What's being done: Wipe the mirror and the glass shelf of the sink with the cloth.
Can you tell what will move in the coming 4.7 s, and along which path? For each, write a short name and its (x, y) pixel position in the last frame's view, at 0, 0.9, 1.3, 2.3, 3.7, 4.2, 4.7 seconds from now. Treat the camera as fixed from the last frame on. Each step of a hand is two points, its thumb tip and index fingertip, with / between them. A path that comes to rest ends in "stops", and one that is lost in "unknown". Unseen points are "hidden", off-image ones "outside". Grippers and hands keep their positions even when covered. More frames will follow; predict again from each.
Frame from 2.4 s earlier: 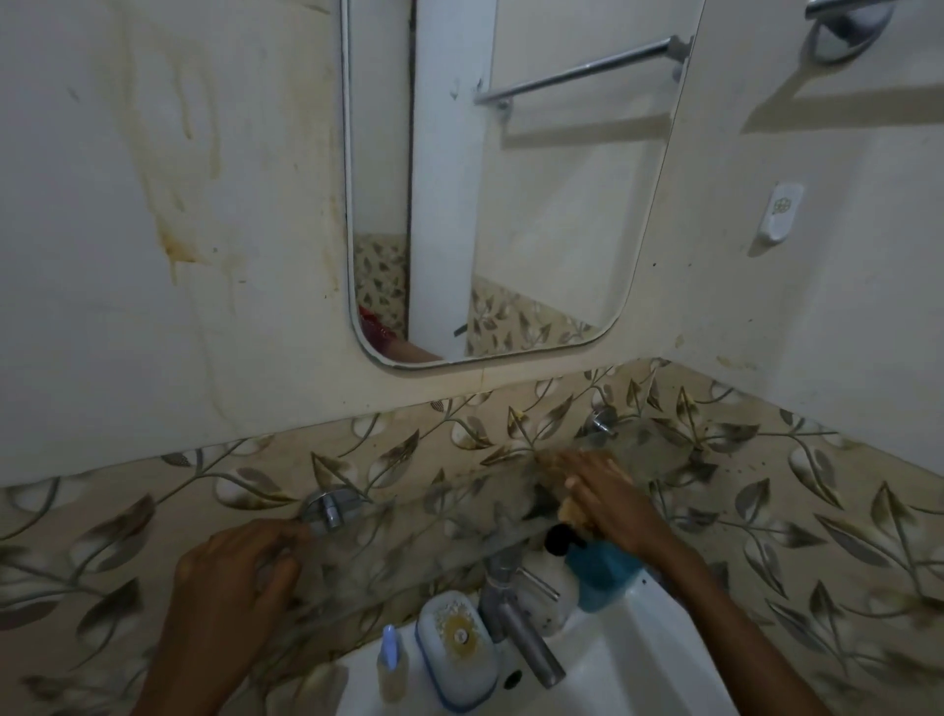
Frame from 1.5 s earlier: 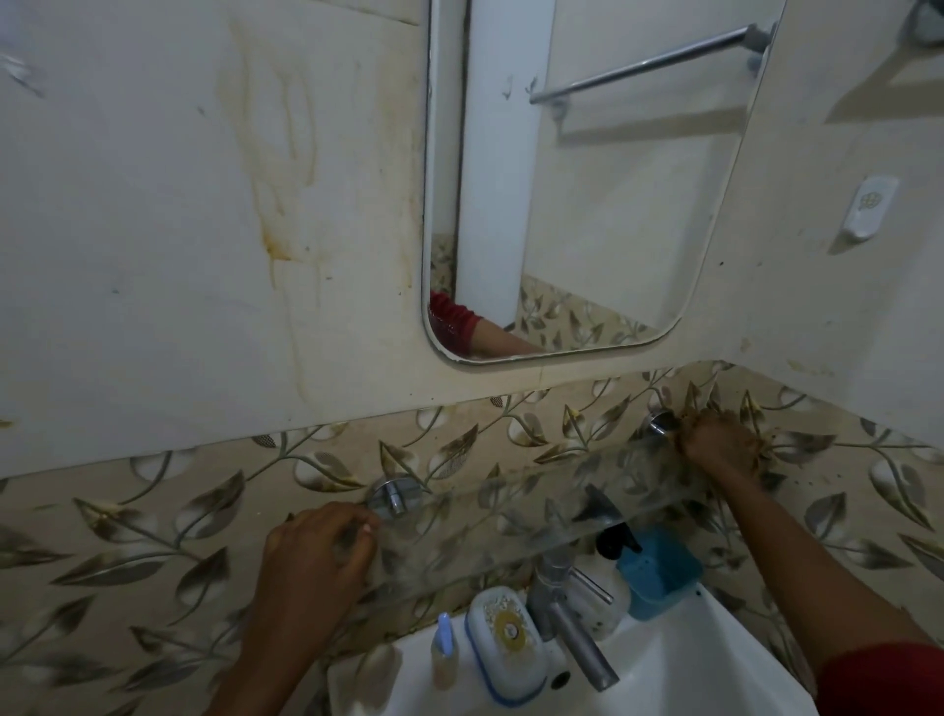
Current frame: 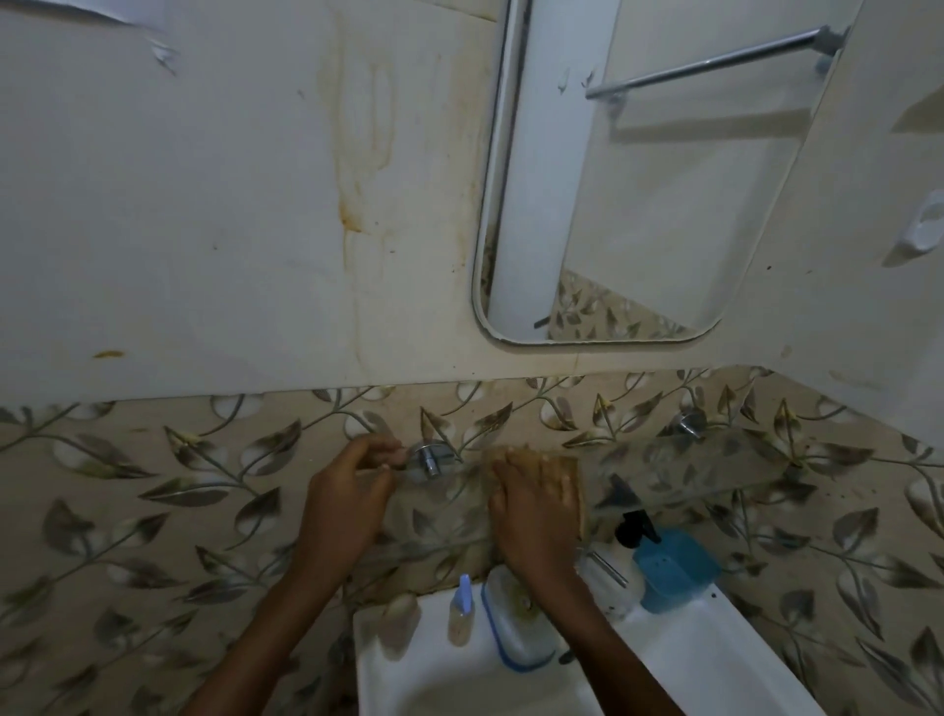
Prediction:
brown cloth: (546, 480) (386, 501) (405, 522) (474, 499) (552, 458) (573, 449) (603, 447)
left hand: (386, 468)/(402, 450) (247, 495)/(260, 491) (279, 478)/(298, 464) (329, 483)/(353, 473) (398, 474)/(413, 464) (395, 473)/(411, 468) (397, 474)/(411, 473)
right hand: (499, 482)/(497, 447) (397, 508)/(370, 486) (418, 544)/(381, 515) (470, 518)/(439, 484) (546, 468)/(529, 445) (573, 459)/(555, 440) (609, 452)/(590, 433)

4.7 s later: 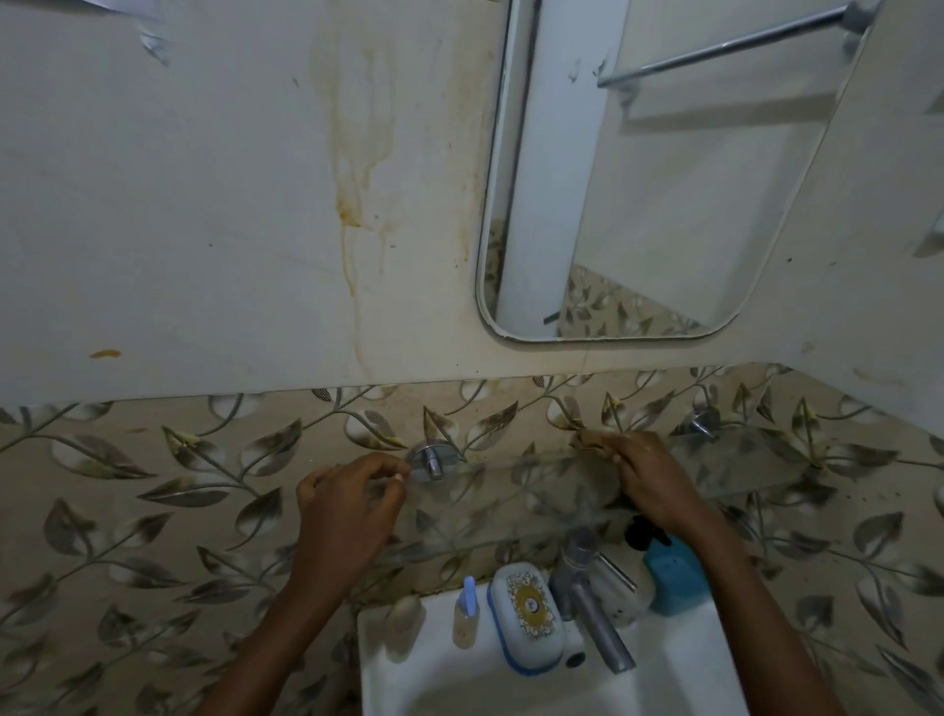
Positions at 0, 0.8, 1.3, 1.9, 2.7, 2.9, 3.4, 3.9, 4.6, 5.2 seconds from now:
brown cloth: (612, 447) (644, 478) (656, 464) (699, 459) (792, 456) (770, 453) (602, 522) (582, 515) (614, 577) (625, 604)
left hand: (398, 476)/(412, 476) (397, 470)/(413, 472) (396, 469)/(411, 474) (397, 470)/(411, 472) (398, 473)/(412, 476) (403, 475)/(413, 475) (446, 483)/(466, 470) (521, 472)/(523, 472) (552, 547)/(554, 529) (555, 526)/(580, 533)
right hand: (618, 453)/(599, 433) (659, 499)/(631, 471) (668, 483)/(642, 454) (711, 479)/(690, 455) (741, 425)/(735, 439) (728, 449)/(723, 454) (611, 500)/(585, 478) (628, 483)/(580, 456) (664, 559)/(659, 549) (698, 581)/(654, 547)

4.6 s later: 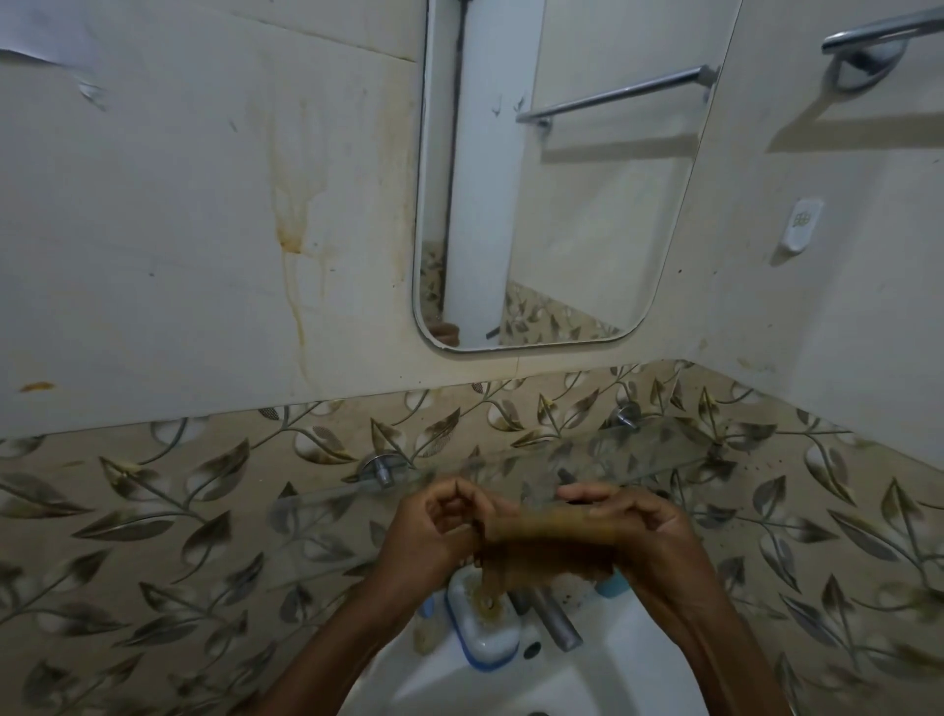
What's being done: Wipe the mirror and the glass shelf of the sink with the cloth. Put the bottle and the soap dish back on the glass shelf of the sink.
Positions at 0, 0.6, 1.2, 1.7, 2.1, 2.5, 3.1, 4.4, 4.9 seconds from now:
brown cloth: (546, 546) (556, 558) (560, 570) (573, 617) (653, 611) (623, 536) (606, 544) (608, 561) (608, 561)
beige squeeze bottle: (363, 627) (363, 627) (363, 627) (363, 627) (363, 627) hidden hidden (368, 605) (359, 635)
left hand: (493, 530)/(493, 512) (496, 512)/(517, 514) (495, 504)/(532, 512) (538, 572)/(544, 552) (475, 636)/(492, 622) (428, 628)/(453, 607) (425, 599)/(447, 574) (372, 611)/(387, 565) (361, 636)/(357, 626)
right hand: (589, 528)/(581, 517) (617, 543)/(580, 519) (567, 564)/(551, 544) (574, 613)/(560, 589) (661, 607)/(655, 602) (638, 538)/(619, 532) (622, 539)/(614, 535) (573, 602)/(557, 595) (446, 651)/(447, 608)

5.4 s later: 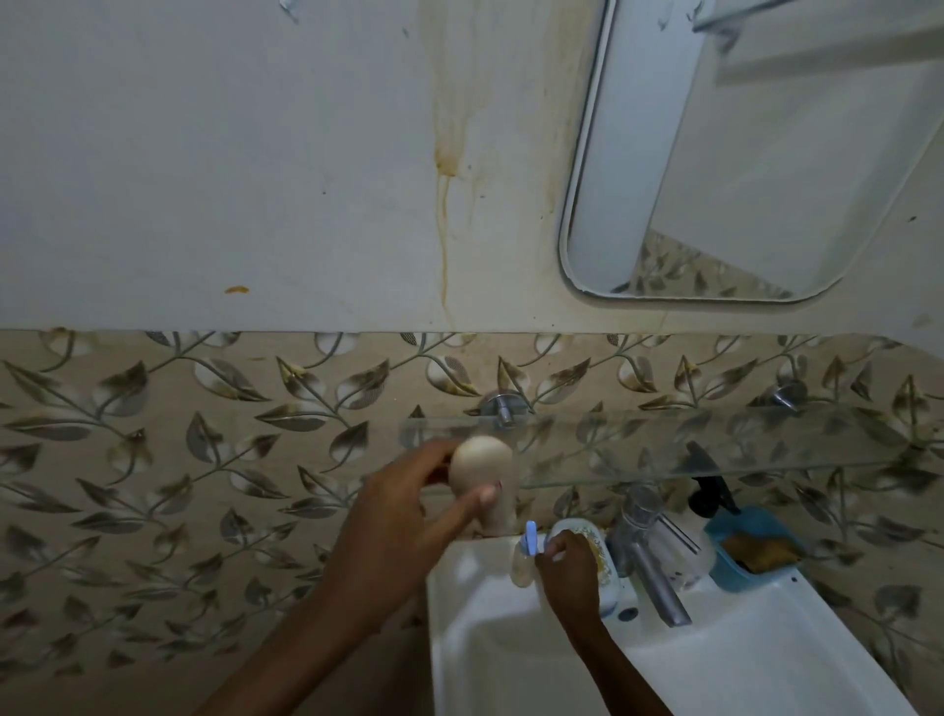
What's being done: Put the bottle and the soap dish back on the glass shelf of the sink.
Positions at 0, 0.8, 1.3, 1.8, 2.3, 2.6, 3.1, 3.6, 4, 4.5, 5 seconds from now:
beige squeeze bottle: (482, 478) (465, 402) stops
small clear bottle with blue pump: (525, 557) (526, 556) (541, 554) (606, 413) (559, 394) (557, 396) (559, 403) stops
white and blue soap dish: (588, 561) (588, 561) (588, 561) (588, 561) (588, 561) (588, 561) (588, 561) (588, 561) (577, 558) (588, 566) (718, 519)
left hand: (501, 496)/(490, 460) (468, 411)/(453, 362) (466, 429)/(451, 374) (470, 448)/(449, 375) (454, 444)/(436, 372) (454, 440)/(440, 368) (459, 439)/(440, 366) (434, 410)/(421, 353) (422, 395)/(427, 354) (436, 410)/(433, 358) (430, 419)/(427, 364)
right hand: (549, 557)/(551, 561) (521, 570)/(530, 542) (542, 567)/(535, 551) (582, 437)/(589, 407) (554, 410)/(554, 390) (551, 412)/(551, 393) (553, 416)/(553, 380) (598, 561)/(583, 548) (549, 579)/(604, 536) (558, 598)/(621, 554) (700, 557)/(744, 490)

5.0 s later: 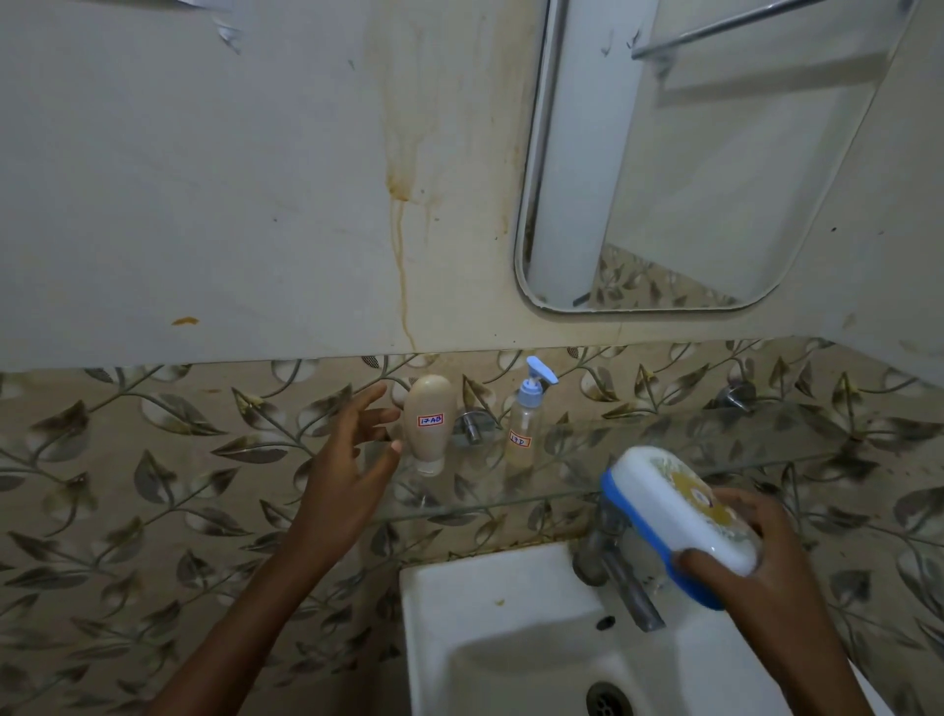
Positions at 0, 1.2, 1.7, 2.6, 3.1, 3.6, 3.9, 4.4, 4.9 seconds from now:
white and blue soap dish: (680, 523) (614, 438) stops
white spray bottle with black trigger: (656, 537) (656, 537) (661, 538) (659, 540) (691, 552) (830, 535) (864, 387) (850, 371) (831, 383)
left hand: (396, 442)/(389, 387) (408, 430)/(400, 379) (403, 432)/(399, 381) (395, 429)/(395, 382) (395, 420)/(391, 368) (412, 418)/(404, 368) (414, 415)/(405, 364) (418, 413)/(410, 356) (439, 412)/(413, 359)
right hand: (665, 562)/(702, 492) (731, 477)/(742, 473) (659, 533)/(679, 514) (653, 527)/(658, 526) (687, 534)/(706, 531) (843, 481)/(845, 476) (885, 332)/(887, 330) (844, 326)/(859, 322) (816, 342)/(823, 332)

